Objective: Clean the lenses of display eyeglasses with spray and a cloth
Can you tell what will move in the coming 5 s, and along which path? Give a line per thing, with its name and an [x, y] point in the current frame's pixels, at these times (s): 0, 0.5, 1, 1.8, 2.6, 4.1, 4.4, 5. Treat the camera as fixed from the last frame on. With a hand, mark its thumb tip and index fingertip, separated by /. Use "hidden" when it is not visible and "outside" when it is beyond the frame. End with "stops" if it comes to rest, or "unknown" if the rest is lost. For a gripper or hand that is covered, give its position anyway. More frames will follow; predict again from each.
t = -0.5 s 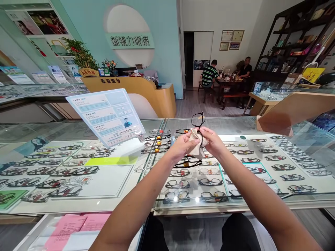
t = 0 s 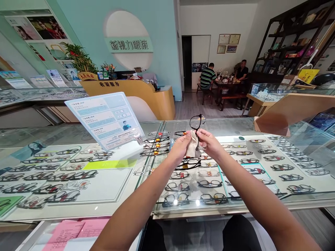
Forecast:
black round-framed eyeglasses: [197, 130] [199, 129] [201, 128] [198, 129] [195, 130] [195, 131] [197, 130] [194, 136]
beige cleaning cloth: [192, 144] [195, 145] [195, 145] [193, 142] [193, 145] [192, 143] [196, 145] [185, 135]
left hand: [192, 132]/[199, 138] [198, 137]/[199, 136] [197, 138]/[197, 130] [197, 137]/[198, 141] [202, 143]/[199, 143] [196, 136]/[194, 136] [195, 135]/[199, 136] [179, 124]/[186, 128]
right hand: [196, 132]/[197, 137] [199, 129]/[195, 129] [202, 127]/[198, 127] [198, 131]/[195, 132] [196, 132]/[192, 134] [195, 133]/[188, 133] [198, 131]/[192, 132] [195, 136]/[192, 141]

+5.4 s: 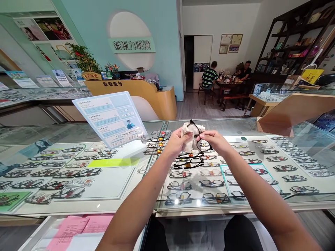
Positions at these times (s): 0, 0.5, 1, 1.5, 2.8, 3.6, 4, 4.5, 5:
black round-framed eyeglasses: [198, 136] [198, 139] [195, 141] [193, 141] [200, 132] [193, 135] [206, 105] [210, 103] [194, 83]
beige cleaning cloth: [190, 135] [190, 138] [189, 137] [189, 137] [183, 131] [166, 133] [165, 108] [177, 109] [158, 99]
left hand: [194, 133]/[193, 132] [192, 129]/[192, 136] [194, 130]/[191, 135] [196, 133]/[191, 133] [174, 121]/[180, 121] [160, 117]/[167, 129] [186, 98]/[178, 110] [203, 113]/[192, 76] [187, 96]/[160, 66]
right hand: [199, 135]/[196, 140] [198, 138]/[196, 144] [193, 142]/[191, 146] [193, 140]/[192, 145] [202, 130]/[198, 136] [194, 140]/[192, 143] [208, 104]/[208, 118] [212, 100]/[209, 118] [210, 106]/[221, 73]

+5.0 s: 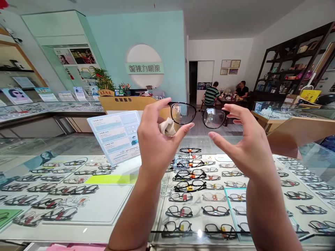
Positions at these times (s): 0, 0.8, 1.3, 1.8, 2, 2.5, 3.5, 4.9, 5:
left hand: [193, 124]/[171, 101] [193, 123]/[170, 102] [193, 124]/[174, 109] [196, 126]/[177, 114] [195, 125]/[177, 114] [194, 123]/[176, 112] [194, 124]/[175, 110] [193, 120]/[171, 101] [194, 120]/[171, 102]
right hand: [213, 134]/[222, 106] [214, 126]/[224, 105] [214, 128]/[224, 106] [215, 128]/[223, 111] [214, 129]/[223, 110] [214, 127]/[221, 110] [212, 127]/[219, 112] [223, 124]/[227, 98] [226, 122]/[228, 98]

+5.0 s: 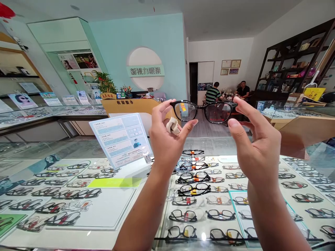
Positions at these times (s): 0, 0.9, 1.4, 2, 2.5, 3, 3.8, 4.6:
black round-framed eyeglasses: [202, 111] [211, 115] stops
beige cleaning cloth: [173, 126] [178, 137] [177, 136] [176, 130] [179, 129] [173, 129] [177, 128] [204, 157]
left hand: [198, 122]/[174, 103] [205, 129]/[177, 106] [207, 129]/[177, 107] [209, 129]/[178, 101] [211, 128]/[181, 103] [209, 132]/[179, 110] [204, 124]/[180, 117] [203, 114]/[216, 136]
right hand: [233, 123]/[235, 98] [241, 112]/[232, 105] [251, 110]/[239, 106] [245, 111]/[238, 112] [248, 109]/[236, 110] [242, 109]/[239, 114] [245, 108]/[237, 113] [216, 129]/[214, 126]

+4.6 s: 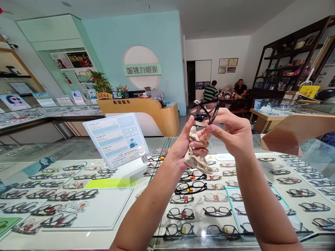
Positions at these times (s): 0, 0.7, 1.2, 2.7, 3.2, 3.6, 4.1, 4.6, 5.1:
black round-framed eyeglasses: [204, 114] [160, 140] [153, 180] [156, 183] stops
beige cleaning cloth: [197, 155] [210, 238] [205, 235] [203, 234] [212, 234] [189, 158] [187, 154] [185, 153] [182, 152]
thin brown-framed eyeglasses: hidden [159, 159] [159, 159] [158, 159] [206, 146] [204, 148] [199, 150] [196, 151] [199, 152]
left hand: [196, 113]/[209, 135] outside outside outside outside/[223, 247] [201, 151]/[191, 160] [198, 151]/[197, 153] [197, 153]/[194, 152] [187, 149]/[189, 147]
right hand: [207, 127]/[207, 125] [173, 148]/[176, 147] [156, 186]/[158, 184] [165, 159]/[166, 159] [203, 154]/[205, 148] [207, 146]/[205, 147] [200, 152]/[197, 153] [198, 153]/[197, 155] [200, 154]/[200, 156]

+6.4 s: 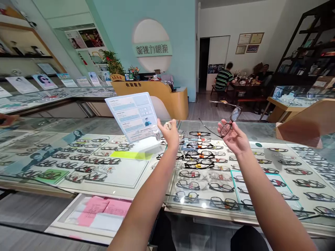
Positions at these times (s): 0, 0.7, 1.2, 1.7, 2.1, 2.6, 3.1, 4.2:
beige cleaning cloth: [168, 126] [167, 125] [166, 124] [197, 145] [197, 146] [194, 141] [191, 133] [169, 122]
thin brown-framed eyeglasses: [230, 122] [230, 123] [228, 124] [224, 126] [223, 127] [215, 130] [206, 133] [216, 129]
small white spray bottle: [158, 134] [164, 126] [169, 119] [197, 133] [198, 132] [194, 131] [194, 130] [169, 115]
left hand: [174, 120]/[159, 119] [163, 127]/[157, 128] [174, 116]/[171, 117] [194, 119]/[199, 128] [197, 123]/[200, 129] [188, 118]/[197, 133] [200, 127]/[197, 134] [175, 118]/[173, 117]
right hand: [232, 122]/[231, 124] [231, 123]/[230, 124] [231, 125]/[228, 125] [226, 126]/[225, 127] [225, 126]/[223, 127] [216, 131]/[216, 132] [207, 138]/[210, 139] [218, 129]/[217, 130]

